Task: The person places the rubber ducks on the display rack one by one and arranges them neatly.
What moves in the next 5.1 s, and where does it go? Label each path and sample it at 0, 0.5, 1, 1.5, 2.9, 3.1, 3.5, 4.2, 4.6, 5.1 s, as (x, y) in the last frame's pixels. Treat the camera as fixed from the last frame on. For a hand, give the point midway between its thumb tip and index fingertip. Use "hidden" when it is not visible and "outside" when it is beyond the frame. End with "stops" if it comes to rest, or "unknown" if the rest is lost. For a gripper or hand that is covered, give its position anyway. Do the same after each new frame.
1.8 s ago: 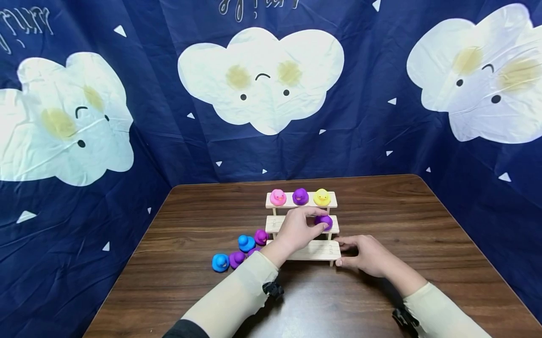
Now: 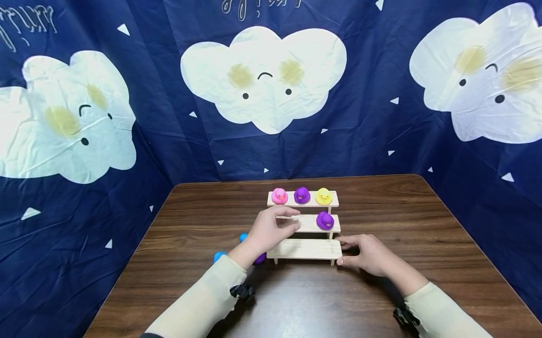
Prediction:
blue rubber duck: (243, 237) (243, 237) (243, 237) (247, 241) (247, 239) (248, 240) (247, 239) (248, 236) (250, 228) (256, 223)
left hand: (292, 220) (264, 220) (243, 228) (239, 238) (240, 242) (241, 241) (241, 241) (241, 235) (244, 228) (249, 222)

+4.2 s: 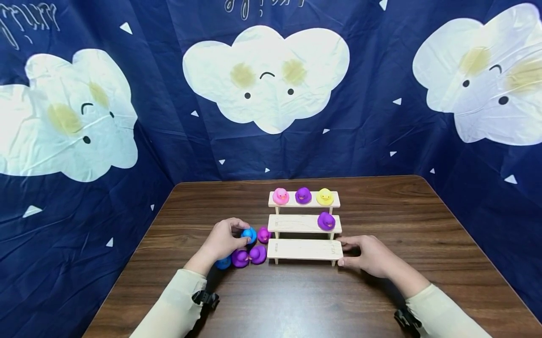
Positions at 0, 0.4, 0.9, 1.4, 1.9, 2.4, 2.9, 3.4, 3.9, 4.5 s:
blue rubber duck: (249, 236) (252, 228) (257, 223) (268, 221) (279, 222) (291, 221) (302, 221) stops
left hand: (242, 235) (245, 228) (250, 221) (261, 220) (272, 220) (284, 220) (298, 220) stops

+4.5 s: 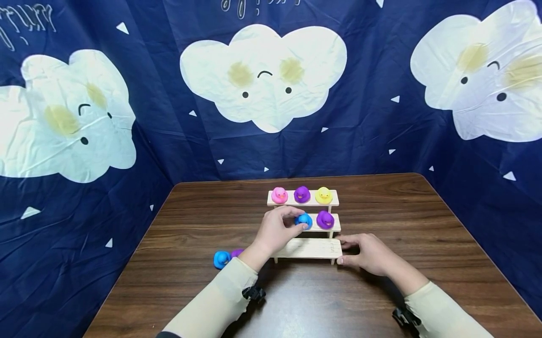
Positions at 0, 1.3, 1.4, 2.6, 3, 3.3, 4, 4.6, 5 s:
left hand: (299, 221) (273, 218) (269, 218) (222, 254) (222, 259) (220, 258) (219, 258) (217, 256) (218, 248)

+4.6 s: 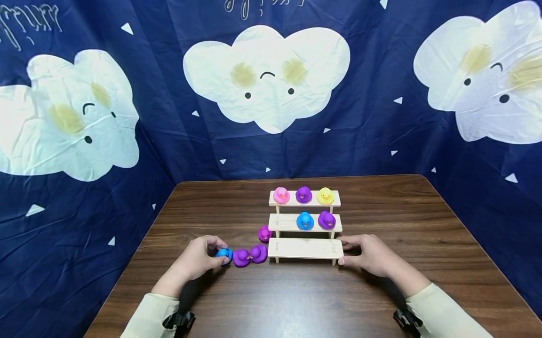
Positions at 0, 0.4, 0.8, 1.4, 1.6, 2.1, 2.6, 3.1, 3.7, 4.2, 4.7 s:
blue rubber duck: (224, 255) (226, 247) (233, 236) (251, 224) (257, 222) (268, 218) (279, 220) stops
left hand: (219, 256) (220, 247) (227, 235) (244, 225) (251, 223) (262, 219) (272, 219) (276, 220) (276, 221) (276, 221) (259, 223)

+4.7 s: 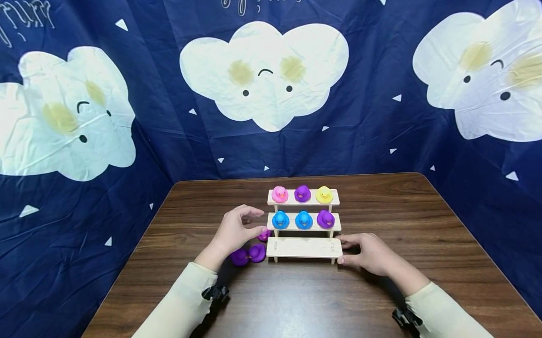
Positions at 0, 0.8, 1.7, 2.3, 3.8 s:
magenta rubber duck: (263, 235) (263, 233) (261, 232) (260, 231) (286, 245)
left hand: (257, 222) (260, 232) (256, 232) (254, 230) (282, 245)

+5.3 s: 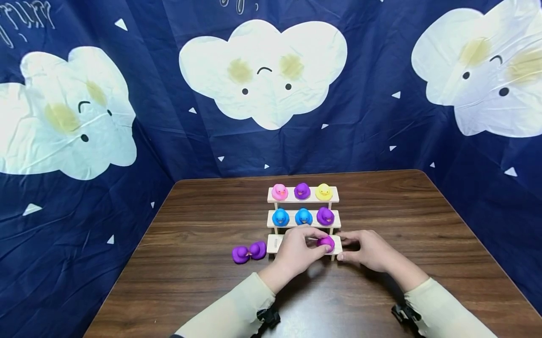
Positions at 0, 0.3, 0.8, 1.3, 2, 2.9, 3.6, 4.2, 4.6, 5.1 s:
left hand: (323, 243) (325, 243) (325, 244) (324, 244) (307, 246) (247, 241) (238, 253) stops

